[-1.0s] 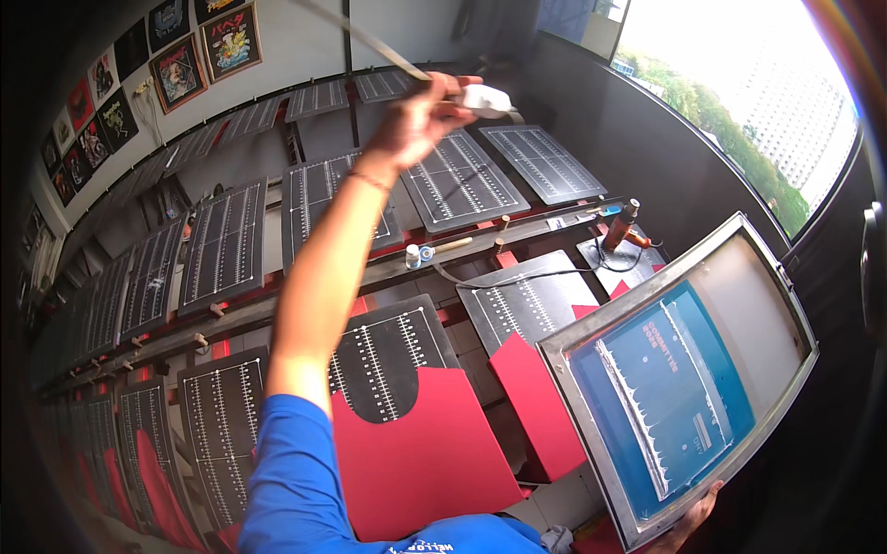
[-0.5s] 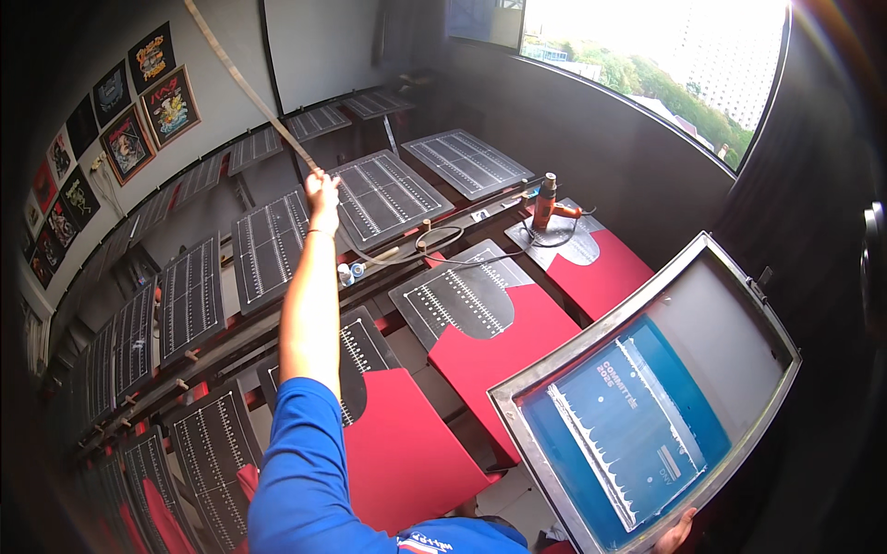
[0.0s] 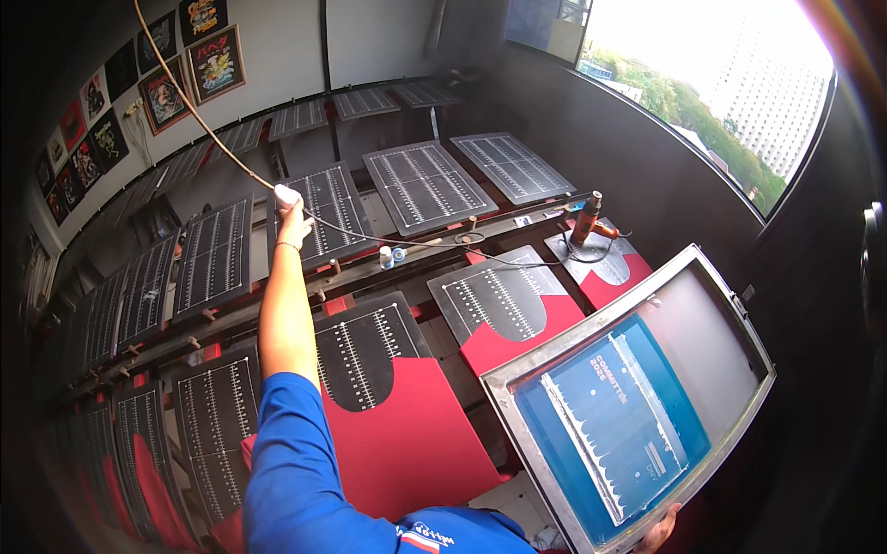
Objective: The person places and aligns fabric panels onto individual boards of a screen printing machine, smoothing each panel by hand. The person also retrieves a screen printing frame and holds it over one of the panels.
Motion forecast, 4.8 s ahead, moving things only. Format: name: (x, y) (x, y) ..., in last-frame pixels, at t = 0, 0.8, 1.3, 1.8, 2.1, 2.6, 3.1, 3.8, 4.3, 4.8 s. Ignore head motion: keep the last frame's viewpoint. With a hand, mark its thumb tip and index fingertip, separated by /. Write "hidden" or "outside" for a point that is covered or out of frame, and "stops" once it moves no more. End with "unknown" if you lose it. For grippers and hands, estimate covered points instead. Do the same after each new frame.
metal screen printing frame with blue mesh: (633, 397) (423, 438) (469, 449) (529, 457) (543, 445) (540, 450) (457, 443) (355, 454) (356, 442) (363, 436)
white power socket on beige cable: (286, 197) (164, 273) stops
black power cord: (437, 245) (437, 245) (437, 245) (437, 245) (331, 309) (318, 176) (282, 290) stops
left hand: (301, 195)/(292, 201) (317, 471)/(319, 468) (357, 452)/(367, 452) (322, 338)/(328, 342) (316, 295)/(330, 302) (328, 186)/(338, 199) (345, 425)/(372, 437) (283, 518)/(302, 525) (287, 506)/(301, 508) (301, 506)/(308, 505)
right hand: (675, 498)/(664, 489) (569, 439)/(563, 454) (608, 462)/(595, 474) (636, 503)/(615, 498) (641, 513)/(621, 509) (628, 525)/(609, 519) (591, 486)/(575, 487) (476, 440)/(477, 452) (466, 429)/(470, 440) (460, 434)/(470, 441)

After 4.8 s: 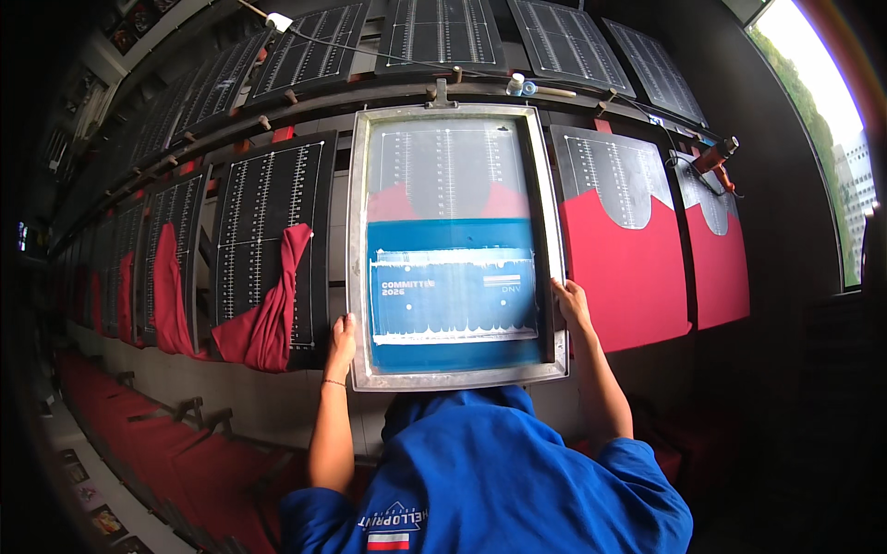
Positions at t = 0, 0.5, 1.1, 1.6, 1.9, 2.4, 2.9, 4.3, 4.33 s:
red fabric panel: (270, 319) (270, 319) (270, 319) (270, 319) (270, 319) (270, 319) (283, 323) (177, 229) (178, 228)
left hand: (348, 313)/(353, 315) (352, 314)/(364, 319) (335, 321)/(336, 326) (329, 319)/(329, 323) (316, 323)/(315, 323) (256, 368)/(255, 367) (255, 369)/(259, 370) (122, 248)/(121, 237) (115, 233)/(116, 222)
right hand: (552, 279)/(555, 291) (578, 286)/(550, 300) (566, 288)/(545, 298) (569, 310)/(567, 311) (575, 302)/(579, 304) (518, 318)/(516, 325) (308, 332)/(317, 322) (164, 89)/(177, 90) (185, 79)/(198, 79)

